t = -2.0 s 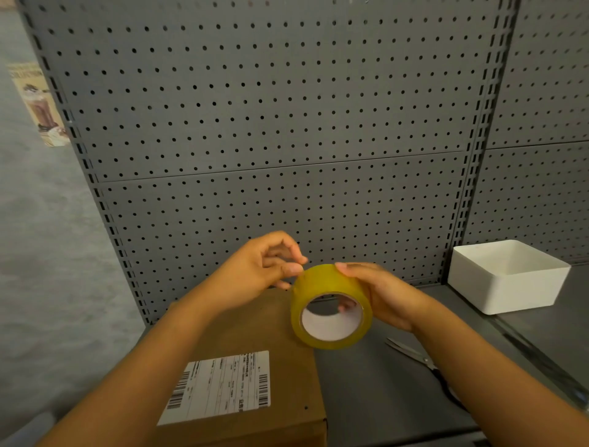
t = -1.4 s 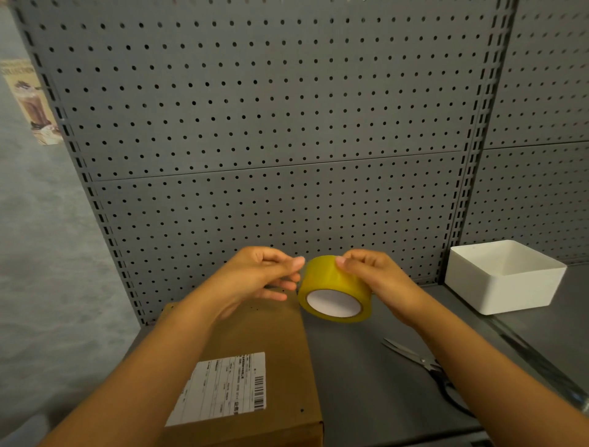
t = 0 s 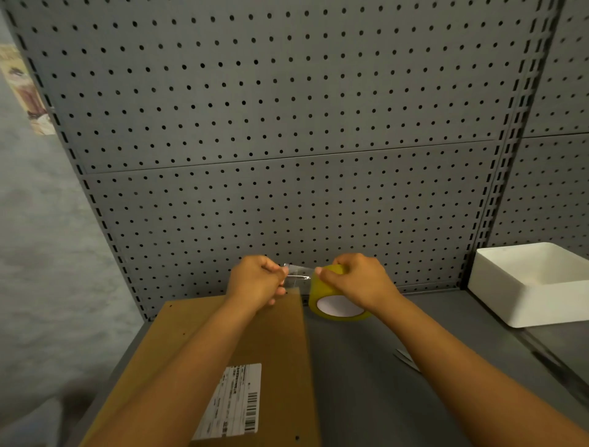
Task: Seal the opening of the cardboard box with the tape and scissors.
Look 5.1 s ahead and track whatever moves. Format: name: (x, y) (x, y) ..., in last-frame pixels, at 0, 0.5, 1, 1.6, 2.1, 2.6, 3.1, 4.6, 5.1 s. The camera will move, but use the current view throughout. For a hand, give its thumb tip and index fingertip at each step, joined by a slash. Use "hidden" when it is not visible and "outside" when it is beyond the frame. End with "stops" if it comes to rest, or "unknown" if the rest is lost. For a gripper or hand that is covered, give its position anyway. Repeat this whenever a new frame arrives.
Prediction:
yellow tape roll: (338, 294) (338, 304) (338, 306) (338, 307) (338, 308) (337, 308) (337, 308) (353, 308) (350, 306)
left hand: (286, 265)/(284, 271) (284, 282)/(282, 289) (284, 284)/(281, 291) (283, 288)/(281, 292) (282, 290)/(280, 287) (290, 291)/(288, 286) (293, 304)/(302, 281) (296, 313)/(304, 286) (301, 301)/(304, 298)
right hand: (316, 266)/(339, 281) (313, 279)/(330, 281) (313, 281)/(329, 284) (311, 283)/(326, 286) (311, 285)/(327, 287) (310, 286)/(328, 286) (308, 287)/(326, 287) (332, 284)/(355, 293) (335, 279)/(353, 290)

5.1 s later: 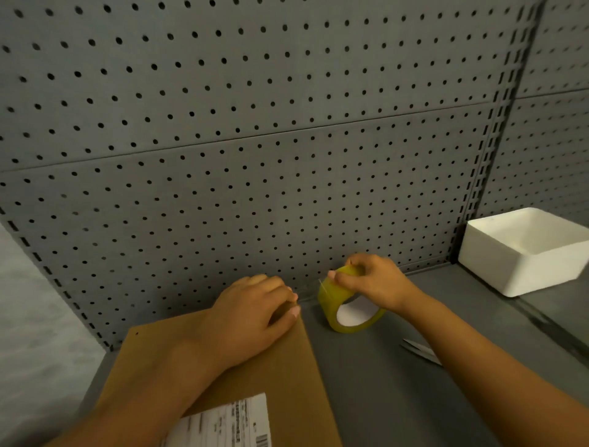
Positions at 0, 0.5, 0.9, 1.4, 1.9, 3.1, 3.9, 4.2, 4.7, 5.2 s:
black-handled scissors: (428, 354) (428, 354) (428, 354) (457, 392) (382, 388) (221, 370) (284, 389) (374, 386) (442, 377) (480, 416)
left hand: (300, 306)/(300, 299) (322, 277)/(337, 271) (326, 283)/(346, 272) (320, 280)/(344, 272) (320, 277)/(343, 269) (310, 281)/(339, 272) stops
right hand: (332, 272)/(352, 282) (338, 264)/(348, 270) (405, 294)/(408, 297) (492, 392)/(487, 354) (419, 374)/(427, 351) (311, 328)/(322, 352) (334, 370)/(350, 372) (402, 358)/(422, 353) (467, 381)/(478, 371) (351, 272)/(354, 249)

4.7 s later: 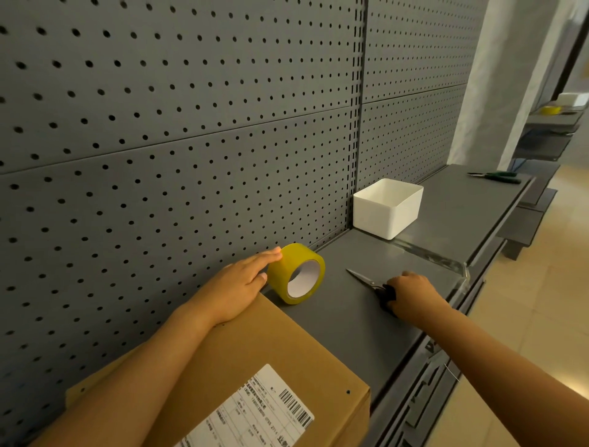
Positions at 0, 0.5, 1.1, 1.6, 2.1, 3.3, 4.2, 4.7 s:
yellow tape roll: (295, 274) (293, 275) (303, 271) (318, 273) stops
black-handled scissors: (382, 290) (416, 289) stops
left hand: (266, 273)/(284, 251) (266, 269)/(284, 252) (247, 269)/(240, 287) (253, 291)/(246, 274) (249, 296)/(243, 273) (258, 303)/(253, 276) (253, 306)/(247, 296) (262, 308)/(254, 273)
right hand: (387, 300)/(390, 292) (294, 248)/(288, 231) (316, 277)/(301, 259) (296, 270)/(283, 257) (252, 302)/(247, 276) (253, 298)/(244, 276) (250, 306)/(231, 282) (261, 306)/(248, 281)

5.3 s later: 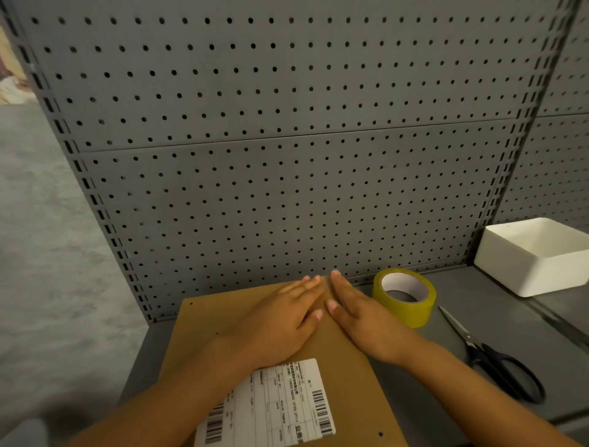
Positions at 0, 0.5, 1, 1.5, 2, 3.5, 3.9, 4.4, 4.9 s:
cardboard box with shipping label: (273, 369) (273, 369) (273, 369) (273, 369) (275, 365) (288, 388) (277, 377) (273, 372) (266, 370)
left hand: (324, 307)/(327, 273) (319, 308)/(314, 272) (318, 302)/(330, 272) (318, 302)/(333, 273) (314, 299)/(315, 263) (313, 306)/(303, 278) (305, 290)/(305, 275) (304, 289)/(319, 273) (300, 289)/(319, 274)
right hand: (326, 299)/(328, 270) (317, 310)/(310, 278) (326, 308)/(316, 282) (324, 307)/(329, 279) (320, 336)/(325, 311) (329, 314)/(343, 277) (307, 310)/(316, 281) (311, 313)/(318, 292) (309, 309)/(315, 288)

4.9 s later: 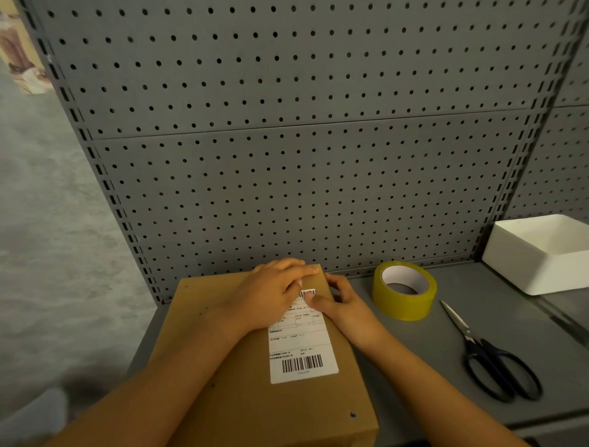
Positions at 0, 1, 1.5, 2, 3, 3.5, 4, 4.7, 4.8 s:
yellow tape roll: (404, 290) (401, 289) (371, 272) (354, 267) (324, 253) (319, 252) (298, 240) (300, 251) (298, 251)
left hand: (299, 277)/(319, 263) (299, 276)/(319, 261) (309, 264)/(321, 248) (328, 245)/(340, 237) (293, 235)/(306, 223) (291, 243)/(308, 236) (290, 241)/(287, 209) (297, 262)/(284, 216) (297, 267)/(286, 218)
right hand: (306, 296)/(314, 276) (402, 310)/(392, 281) (370, 276)/(368, 267) (348, 273)/(348, 256) (318, 258)/(319, 244) (309, 250)/(314, 241) (293, 255)/(298, 239) (300, 274)/(296, 250) (299, 277)/(294, 249)

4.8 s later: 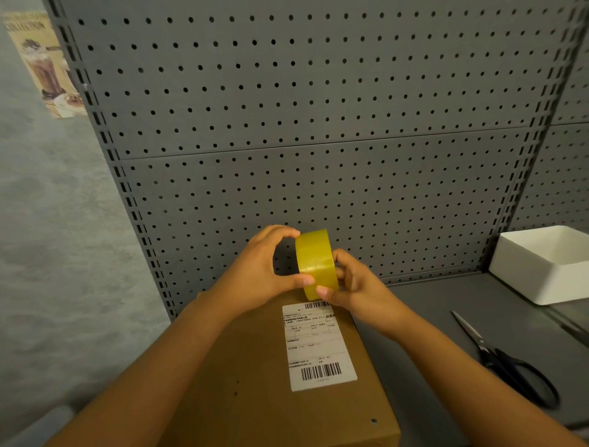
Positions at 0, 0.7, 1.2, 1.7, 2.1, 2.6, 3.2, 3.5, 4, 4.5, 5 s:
left hand: (315, 280)/(303, 232) (303, 272)/(289, 240) (298, 264)/(289, 241) (294, 248)/(293, 237) (293, 249)/(290, 240) (297, 247)/(291, 239) (299, 246)/(292, 239) (298, 247)/(293, 244) (302, 248)/(299, 240) (302, 250)/(298, 249) (291, 241)/(292, 242)
right hand: (317, 289)/(311, 262) (304, 279)/(305, 258) (302, 269)/(303, 249) (300, 252)/(305, 241) (302, 253)/(305, 243) (305, 251)/(306, 243) (307, 252)/(309, 242) (306, 252)/(308, 243) (309, 254)/(310, 244) (308, 255)/(309, 247) (304, 259)/(307, 246)

